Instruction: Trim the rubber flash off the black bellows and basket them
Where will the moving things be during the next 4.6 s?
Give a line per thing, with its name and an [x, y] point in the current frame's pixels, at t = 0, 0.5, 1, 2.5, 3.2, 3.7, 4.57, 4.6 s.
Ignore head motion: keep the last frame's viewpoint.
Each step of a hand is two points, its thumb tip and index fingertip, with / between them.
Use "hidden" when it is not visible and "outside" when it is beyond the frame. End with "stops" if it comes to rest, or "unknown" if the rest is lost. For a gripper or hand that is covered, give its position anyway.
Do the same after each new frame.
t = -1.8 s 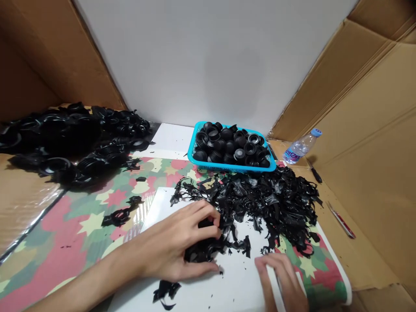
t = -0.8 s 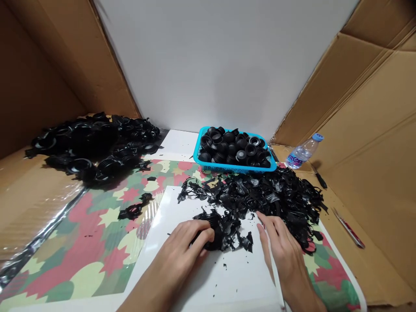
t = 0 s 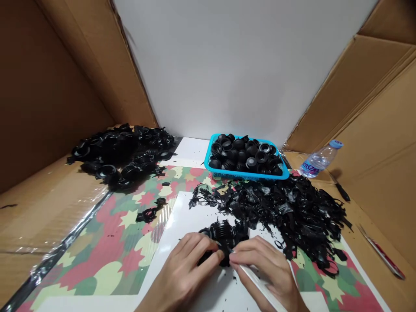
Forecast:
white-handled craft knife: [261, 288] [266, 282] [266, 278] [277, 283] [264, 282] [256, 289] [293, 294] [291, 295]
ragged black rubber piece with ring: [221, 233] [221, 234] [221, 233] [220, 234] [222, 231] [222, 231] [229, 231] [229, 231]
left hand: [214, 256]/[223, 261] [213, 251]/[219, 264] [213, 251]/[219, 264] [212, 255]/[224, 257] [209, 251]/[225, 249] [212, 256]/[222, 266] [223, 265]/[235, 247] [222, 265]/[233, 246]
right hand: [241, 263]/[234, 267] [241, 260]/[234, 261] [238, 249]/[230, 254] [238, 257]/[238, 262] [241, 250]/[229, 239] [243, 245]/[230, 240] [252, 258]/[248, 256] [249, 261]/[246, 256]

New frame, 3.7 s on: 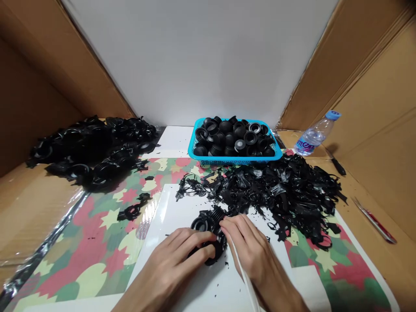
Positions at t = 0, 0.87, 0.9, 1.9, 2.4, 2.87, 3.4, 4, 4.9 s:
white-handled craft knife: [244, 276] [279, 282] [278, 282] [256, 281] [250, 272] [277, 279] [274, 284] [260, 288] [274, 284]
black rubber bellows: [213, 249] [214, 249] [213, 249] [213, 245] [218, 242] [216, 244] [218, 245] [216, 245] [222, 241]
left hand: [197, 250]/[210, 257] [209, 258]/[222, 238] [209, 258]/[220, 237] [213, 251]/[220, 238] [213, 249]/[219, 240] [212, 249]/[219, 242] [208, 249]/[220, 243] [206, 250]/[221, 241] [210, 251]/[223, 242]
right hand: [231, 234]/[217, 230] [238, 249]/[233, 248] [235, 252]/[230, 248] [232, 254]/[217, 245] [238, 245]/[225, 233] [246, 241]/[237, 238] [235, 253]/[232, 253] [236, 257]/[223, 253] [243, 243]/[231, 231]

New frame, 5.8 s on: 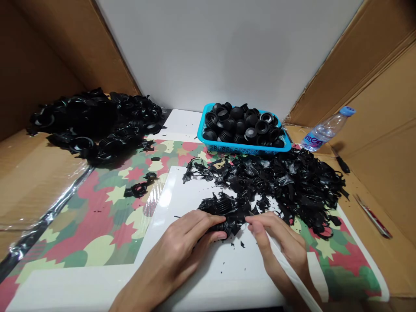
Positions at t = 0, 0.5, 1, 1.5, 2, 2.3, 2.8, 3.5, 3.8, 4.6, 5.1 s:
white-handled craft knife: [290, 272] [273, 270] [270, 267] [259, 263] [269, 254] [264, 268] [270, 268] [280, 253] [282, 266] [264, 265] [285, 262]
left hand: [216, 233]/[226, 223] [219, 232]/[226, 222] [220, 233]/[226, 223] [222, 235]/[225, 227] [213, 233]/[219, 225] [217, 238]/[221, 222] [219, 237]/[224, 224] [213, 238]/[214, 230] [217, 238]/[220, 226] stops
right hand: [256, 225]/[246, 221] [237, 241]/[231, 222] [238, 237]/[228, 230] [241, 233]/[229, 227] [251, 215]/[243, 207] [243, 237]/[237, 231] [238, 237]/[228, 226] [258, 211]/[250, 205] [253, 233]/[250, 211] [239, 233]/[229, 227] [261, 222]/[252, 210]

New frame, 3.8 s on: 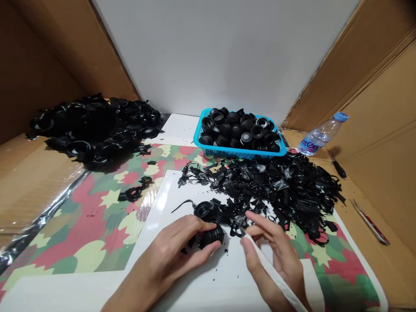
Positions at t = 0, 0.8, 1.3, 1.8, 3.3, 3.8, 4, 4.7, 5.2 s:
white-handled craft knife: [274, 275] [257, 273] [279, 271] [269, 281] [279, 280] [277, 285] [277, 286] [272, 269] [271, 268]
black rubber bellows: [211, 236] [213, 236] [213, 237] [214, 239] [221, 232] [220, 233] [221, 234] [218, 242] [211, 226]
left hand: [210, 244]/[214, 232] [211, 239]/[215, 233] [211, 245]/[216, 233] [214, 246]/[219, 236] [212, 247]/[221, 231] [211, 247]/[220, 228] [214, 249]/[221, 229] [211, 255]/[219, 241] [204, 235]/[219, 215]
right hand: [247, 240]/[243, 217] [233, 239]/[223, 233] [255, 228]/[246, 215] [234, 249]/[228, 236] [242, 244]/[239, 226] [237, 252]/[233, 253] [236, 252]/[232, 253] [255, 220]/[248, 214] [276, 248]/[242, 245]

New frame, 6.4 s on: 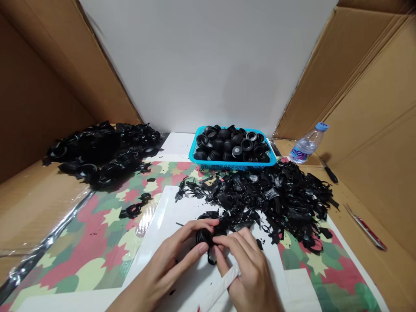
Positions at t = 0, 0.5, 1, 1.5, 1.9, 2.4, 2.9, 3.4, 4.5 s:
white-handled craft knife: [221, 287] [217, 283] [214, 296] [215, 298] [235, 303] [232, 308] [242, 295] [236, 292] [287, 267]
black rubber bellows: [204, 237] [203, 236] [197, 236] [187, 222] [199, 238] [206, 250] [212, 242] [215, 247] [214, 248]
left hand: [201, 246]/[212, 225] [199, 247]/[209, 225] [197, 231]/[206, 233] [180, 212]/[195, 221] [191, 229]/[200, 239] [202, 238]/[212, 237] [208, 253]/[214, 229] [210, 255]/[215, 253] [210, 260]/[215, 240]
right hand: [221, 243]/[212, 243] [220, 244]/[211, 249] [232, 285]/[221, 282] [220, 265]/[219, 279] [219, 261]/[221, 245] [222, 257]/[209, 249] [230, 244]/[220, 240] [234, 243]/[227, 246] [279, 228]/[264, 221]

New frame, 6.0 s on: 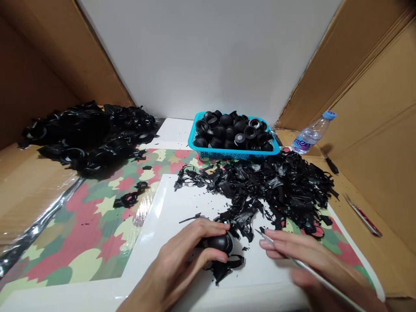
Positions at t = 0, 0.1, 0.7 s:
white-handled craft knife: [309, 270] [290, 280] [273, 286]
right hand: [292, 269]/[275, 251] [262, 263]/[266, 263] [243, 255]/[239, 257]

